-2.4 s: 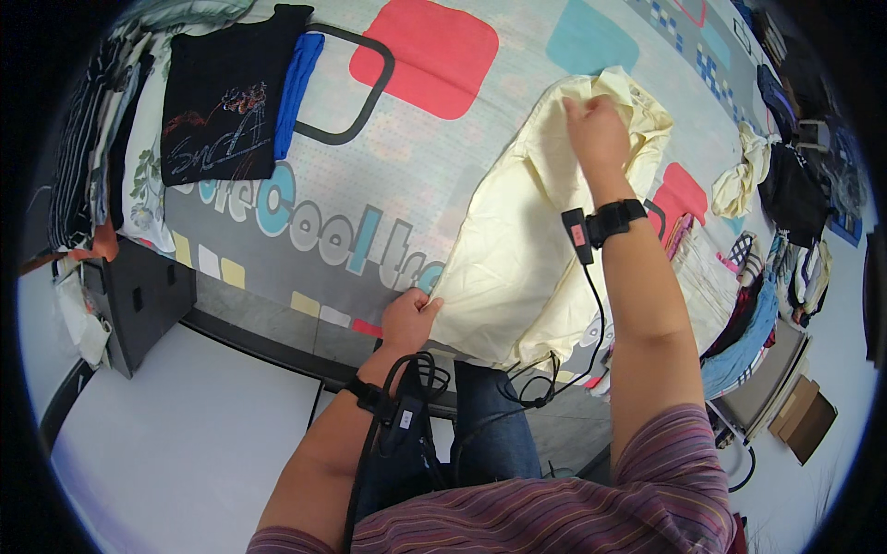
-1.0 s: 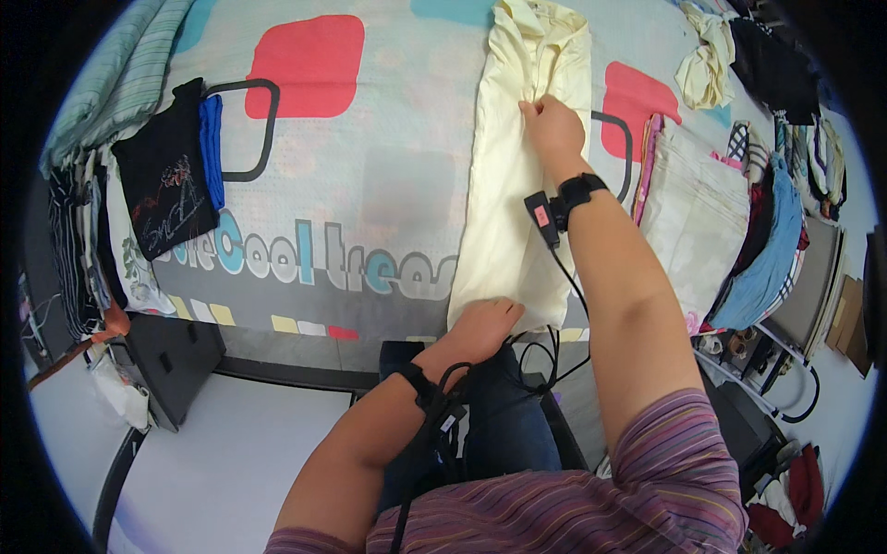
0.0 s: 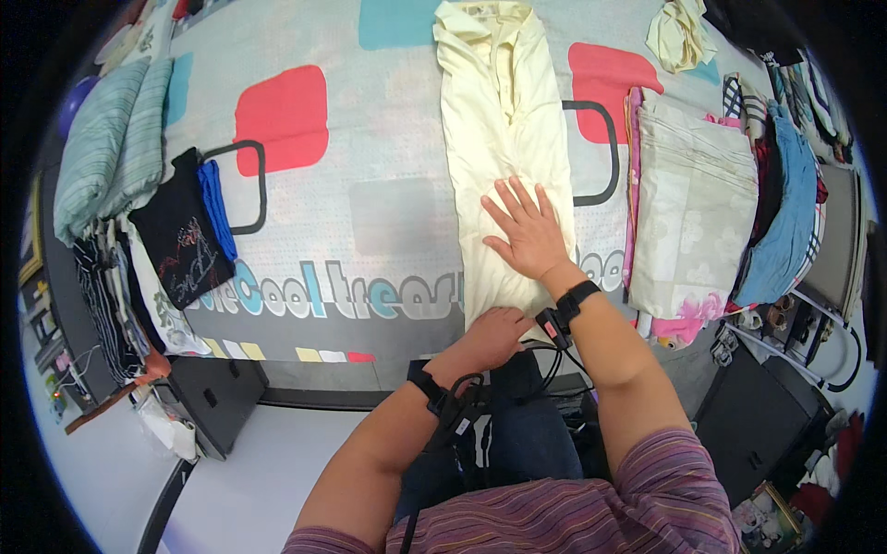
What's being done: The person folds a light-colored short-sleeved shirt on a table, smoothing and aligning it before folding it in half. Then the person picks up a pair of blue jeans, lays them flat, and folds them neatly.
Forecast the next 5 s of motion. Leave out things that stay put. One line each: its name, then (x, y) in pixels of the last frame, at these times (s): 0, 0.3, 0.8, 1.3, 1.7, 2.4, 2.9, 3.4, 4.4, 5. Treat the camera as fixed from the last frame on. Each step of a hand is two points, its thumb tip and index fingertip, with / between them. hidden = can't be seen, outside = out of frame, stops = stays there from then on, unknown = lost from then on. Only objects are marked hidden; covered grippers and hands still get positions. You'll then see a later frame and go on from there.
cream short-sleeved shirt: (510, 169) (509, 174) (509, 177) (509, 177) (505, 180) (508, 223) (514, 157) (503, 128) (496, 132) (384, 318)
left hand: (522, 344)/(530, 325) (497, 342)/(495, 331) (496, 350)/(502, 339) (465, 313)/(448, 309) (488, 329)/(471, 318) (486, 382)/(483, 368) (448, 106)/(467, 121) (440, 126)/(408, 108) (478, 191)/(457, 192) (305, 320)/(325, 290)
right hand: (487, 241)/(484, 200) (494, 298)/(483, 260) (511, 321)/(496, 294) (543, 312)/(552, 289) (540, 321)/(547, 312) (555, 362)/(550, 356) (603, 107)/(581, 109) (574, 109)/(588, 92) (540, 177)/(545, 180) (478, 305)/(462, 267)

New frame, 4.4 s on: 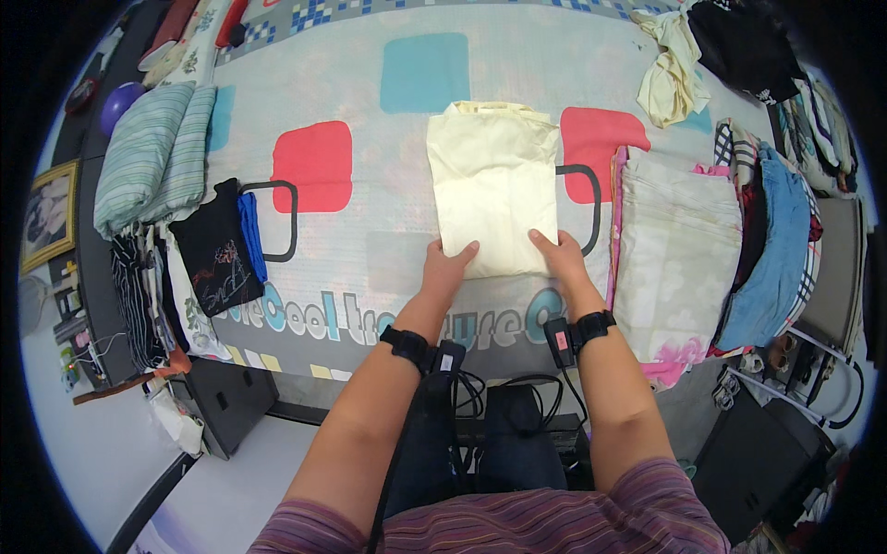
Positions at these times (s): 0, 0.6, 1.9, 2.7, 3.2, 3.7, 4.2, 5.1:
cream short-sleeved shirt: (495, 191) (397, 333) (199, 263) stops
blue jeans: (773, 256) (773, 256) (773, 256) (773, 256) (772, 267) (820, 275) (838, 347) (248, 96)
left hand: (475, 243)/(460, 242) (324, 338)/(341, 317) (245, 341)/(244, 344) (377, 370)/(372, 372) (376, 378)/(369, 380) (344, 380)/(341, 384) (325, 334)/(295, 276) unknown
right hand: (531, 232)/(538, 233) (450, 338)/(443, 310) (307, 303)/(317, 310) (702, 339)/(695, 337) (718, 327)/(710, 329) (824, 334)/(828, 329) unknown

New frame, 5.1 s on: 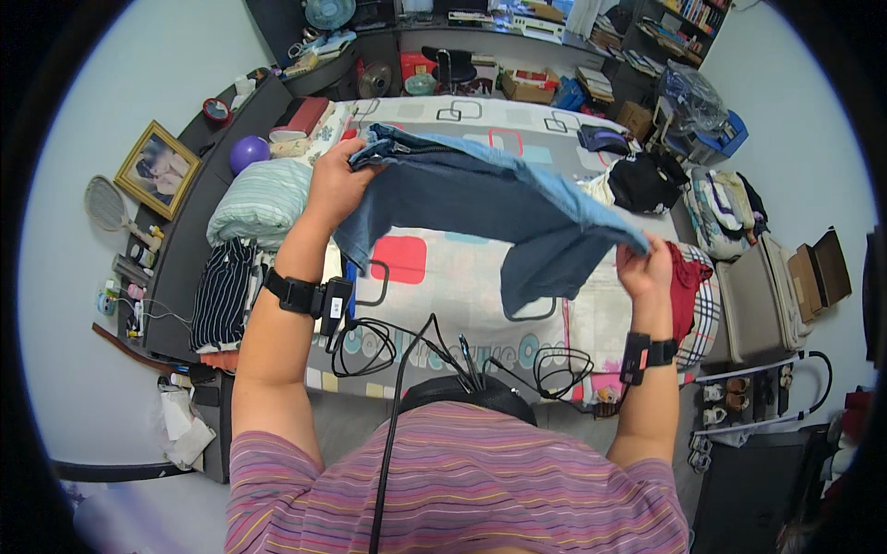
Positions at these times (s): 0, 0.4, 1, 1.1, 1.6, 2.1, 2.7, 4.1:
blue jeans: (492, 201) (491, 240) (534, 254) (534, 246) (546, 228) (484, 208) (450, 208) (508, 130)
left hand: (383, 163)/(376, 147) (479, 171)/(477, 151) (493, 230)/(505, 171) (471, 230)/(484, 194) (484, 197)/(475, 164) (400, 53)/(402, 50) (380, 25)/(388, 30) outside
right hand: (644, 231)/(639, 227) (565, 264)/(573, 243) (593, 200)/(570, 201) (614, 187)/(591, 187) (626, 135)/(600, 135) (603, 157)/(589, 166) (546, 231)/(533, 230) (755, 20)/(738, 33)

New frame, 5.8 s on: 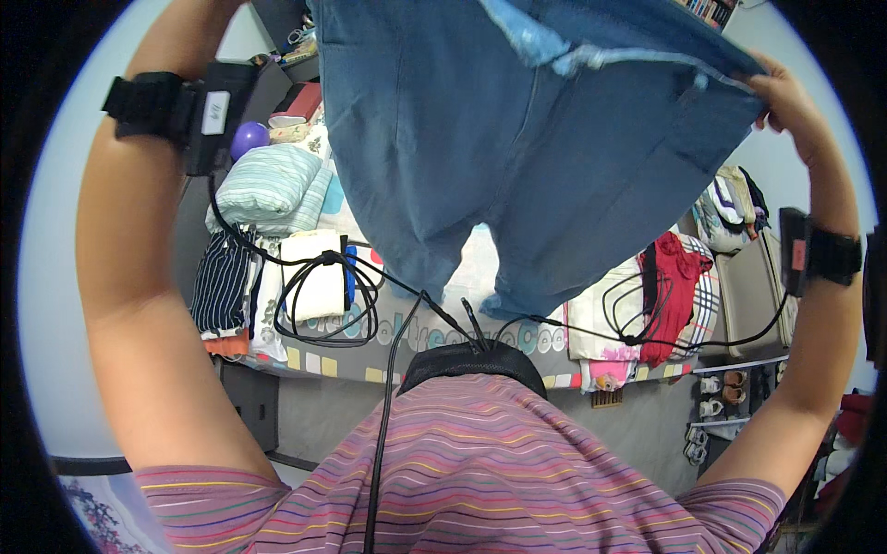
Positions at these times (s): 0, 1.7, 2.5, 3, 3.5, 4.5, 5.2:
blue jeans: (499, 159) (511, 132) (540, 143) (531, 149) (528, 186) (496, 203) (473, 219)
right hand: (741, 70)/(734, 64) (762, 43)/(754, 33) (773, 85)/(764, 79) (812, 127)/(801, 128) unknown

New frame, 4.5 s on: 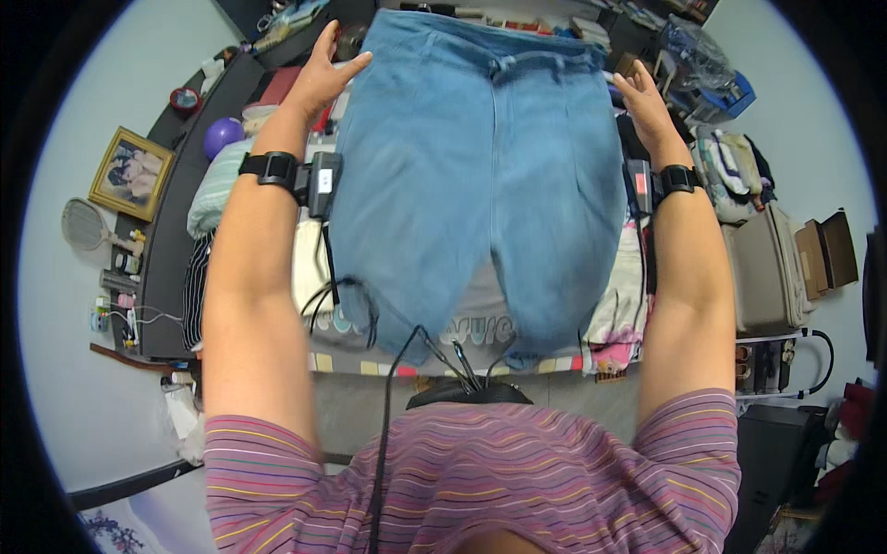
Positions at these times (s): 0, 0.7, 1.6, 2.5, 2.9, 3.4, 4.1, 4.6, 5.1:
blue jeans: (485, 180) (463, 195) (465, 193) (472, 201) (475, 193) (483, 195) (465, 187) (469, 193) (464, 186)
left hand: (369, 55)/(334, 35) (380, 331)/(365, 329) (398, 339)/(390, 332) (523, 300)/(521, 283) (521, 243)/(529, 242) (481, 193)/(488, 188) (527, 202)/(529, 219) (528, 255)/(534, 216) (502, 203)/(499, 220)
right hand: (611, 77)/(623, 72) (546, 345)/(549, 345) (538, 374)/(542, 375) (529, 283)/(527, 282) (516, 275)/(532, 256) (585, 266)/(590, 254) (532, 233)/(537, 216) (557, 203)/(552, 203) (531, 234)/(530, 238)

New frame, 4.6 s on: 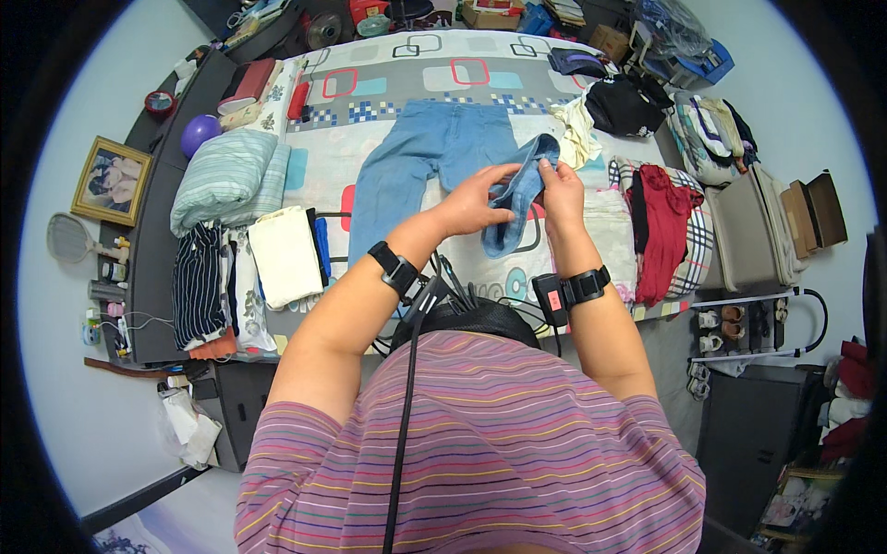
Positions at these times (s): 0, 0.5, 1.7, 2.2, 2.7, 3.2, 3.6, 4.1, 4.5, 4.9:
left hand: (515, 212)/(518, 174) (485, 164)/(483, 181) (503, 191)/(495, 214) (370, 233)/(374, 240) (364, 309)/(352, 312) (367, 281)/(369, 280) (343, 304)/(350, 321) (356, 277)/(349, 276) (373, 174)/(369, 163) (472, 183)/(465, 171)
right hand: (539, 161)/(534, 162) (516, 193)/(515, 198) (488, 227)/(512, 226) (557, 223)/(574, 238) (567, 260)/(582, 275) (553, 261)/(569, 275) (554, 271)/(570, 285) (552, 248)/(567, 266) (539, 193)/(561, 198) (495, 191)/(481, 182)

